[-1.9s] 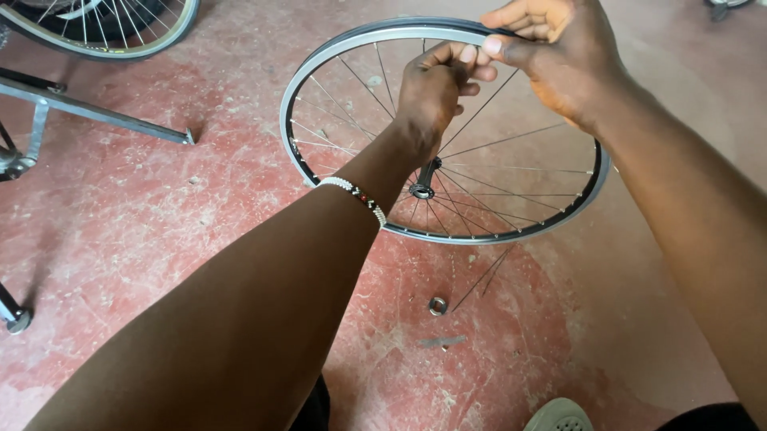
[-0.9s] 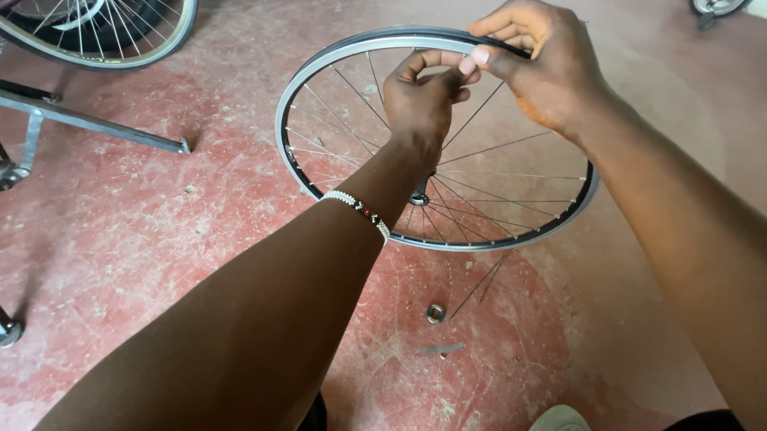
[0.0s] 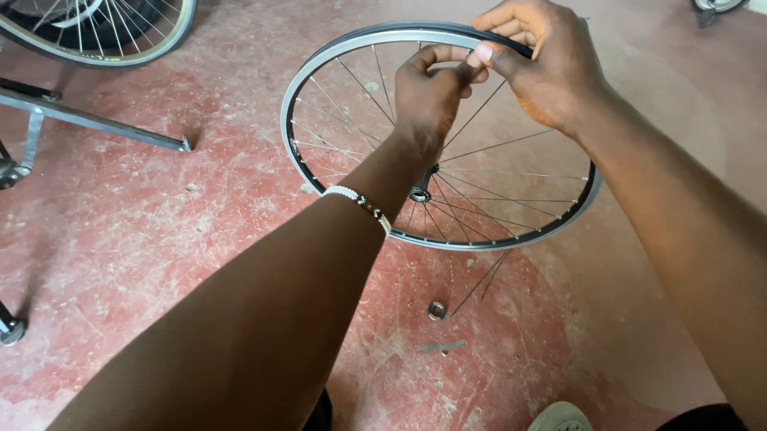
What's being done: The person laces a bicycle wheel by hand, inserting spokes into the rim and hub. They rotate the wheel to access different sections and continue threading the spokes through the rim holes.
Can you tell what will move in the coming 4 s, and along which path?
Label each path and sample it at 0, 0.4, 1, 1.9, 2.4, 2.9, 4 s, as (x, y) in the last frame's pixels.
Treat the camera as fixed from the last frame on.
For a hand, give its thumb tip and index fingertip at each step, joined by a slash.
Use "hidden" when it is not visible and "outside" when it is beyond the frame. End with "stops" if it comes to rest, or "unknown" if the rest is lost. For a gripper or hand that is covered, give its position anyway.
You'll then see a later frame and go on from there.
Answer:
left hand: (477, 63)/(473, 59) (460, 56)/(477, 54) (457, 61)/(471, 57) (458, 55)/(473, 62) (463, 61)/(456, 56) (456, 71)/(465, 58) (454, 33)/(427, 40)
right hand: (483, 61)/(476, 30) (493, 59)/(480, 28) (475, 58)/(475, 31) (477, 51)/(478, 22) (474, 45)/(475, 25) (474, 48)/(474, 29) (480, 303)/(474, 318)

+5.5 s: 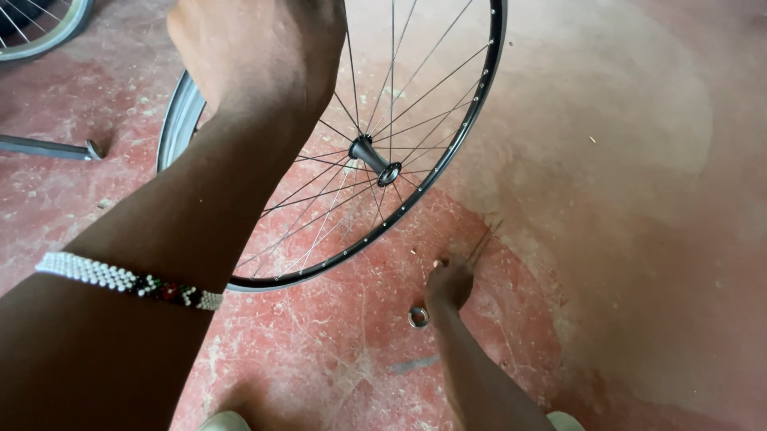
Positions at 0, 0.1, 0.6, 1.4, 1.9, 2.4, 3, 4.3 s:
bicycle wheel without tire: (348, 126) (351, 126) (353, 124) (359, 131) (373, 129) (377, 194) (360, 213) (356, 207)
thin metal spoke: (477, 248) (477, 248) (474, 251) (500, 239) (534, 223) (470, 210) (437, 263) (487, 103)
left hand: outside/(285, 7) outside/(288, 6) outside/(296, 2) outside outside outside/(258, 13) outside/(260, 28) (363, 204)/(378, 181)
right hand: (440, 266)/(442, 261) (441, 265)/(446, 263) (464, 265)/(465, 269) (465, 224)/(464, 222) (498, 195)/(491, 177) (439, 180)/(461, 217) (413, 201)/(427, 214) (488, 92)/(455, 120)

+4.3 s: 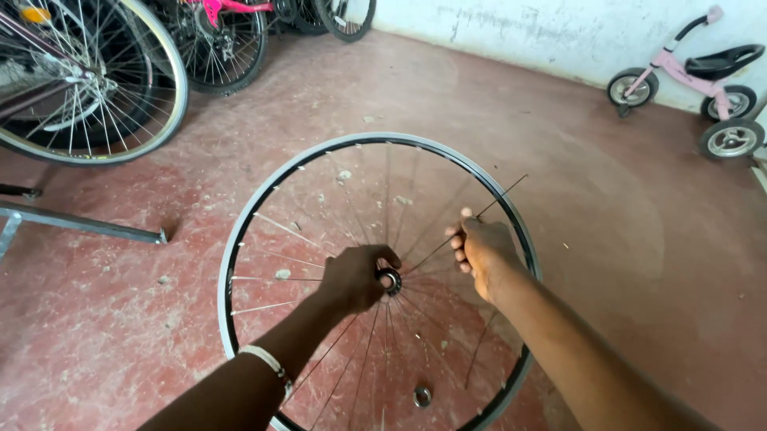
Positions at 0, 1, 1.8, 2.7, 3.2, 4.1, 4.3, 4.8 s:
bicycle wheel without tire: (381, 285) (367, 290) (376, 299) (380, 291) (397, 270) (399, 269) (389, 258) (391, 247)
thin metal spoke: (467, 224) (460, 202) (450, 247) (457, 229) (449, 214) hidden hidden hidden
left hand: (387, 283)/(397, 268) (396, 287)/(388, 247) (411, 285)/(396, 251) (423, 300)/(415, 261) (410, 299)/(418, 279) (383, 277)/(396, 270) (380, 271)/(385, 274) (394, 161)/(382, 180)
right hand: (468, 218)/(448, 233) (448, 210)/(434, 220) (421, 262)/(420, 255) (432, 254)/(433, 262) (456, 183)/(449, 190) (497, 162)/(479, 173) (471, 161)/(453, 178) (435, 144)/(422, 175)

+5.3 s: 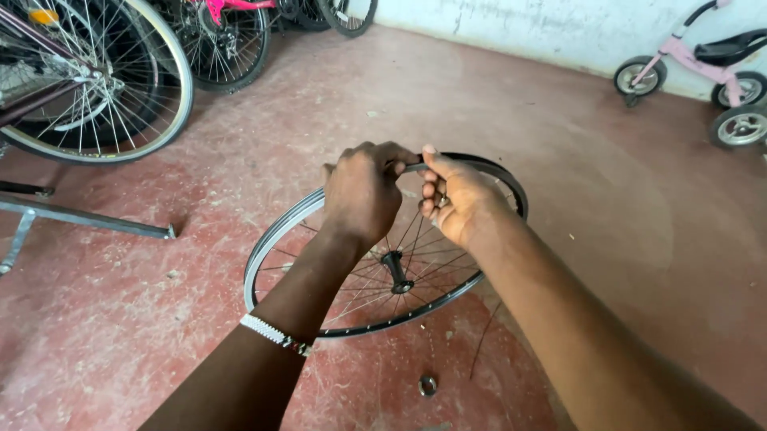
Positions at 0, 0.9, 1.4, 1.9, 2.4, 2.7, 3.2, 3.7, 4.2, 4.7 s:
left hand: (398, 167)/(415, 168) (403, 181)/(407, 173) (401, 160)/(403, 199) (399, 157)/(417, 181) (358, 151)/(379, 160) (362, 144)/(390, 158) (378, 151)/(396, 166) (377, 150)/(391, 162) (390, 153)/(407, 165) (389, 158)/(415, 174)
right hand: (428, 144)/(430, 169) (433, 150)/(417, 176) (437, 147)/(426, 169) (437, 148)/(431, 171) (438, 143)/(429, 166) (438, 143)/(425, 165) (434, 143)/(430, 176) (443, 180)/(432, 180) (440, 154)/(434, 159) (436, 156)/(437, 151)

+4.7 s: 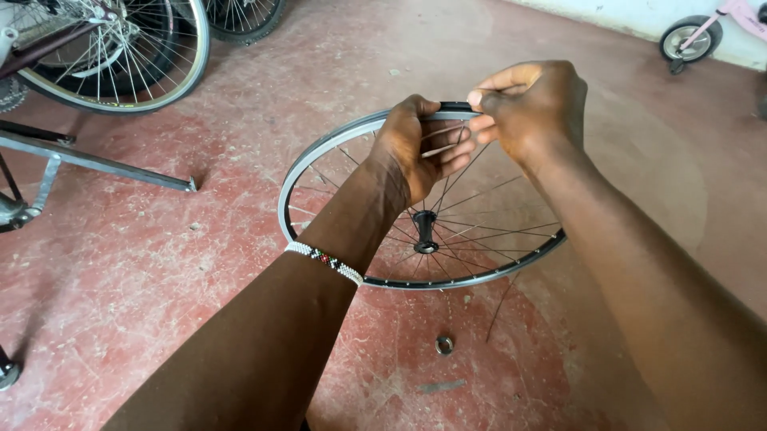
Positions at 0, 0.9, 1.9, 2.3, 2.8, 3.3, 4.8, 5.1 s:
bicycle wheel without tire: (425, 198) (431, 201) (440, 204) (435, 201) (435, 202) stops
left hand: (428, 104)/(455, 122) (441, 105)/(446, 118) (468, 110)/(491, 139) (465, 107)/(486, 132) (463, 108)/(484, 133) (470, 111)/(491, 136) (461, 120)/(472, 121) (460, 126)/(463, 128)
right hand: (482, 102)/(483, 96) (490, 117)/(475, 124) (501, 121)/(513, 131) (516, 109)/(518, 123) (507, 116)/(518, 125) (504, 118)/(514, 126) (494, 116)/(486, 106) (487, 125)/(478, 111)

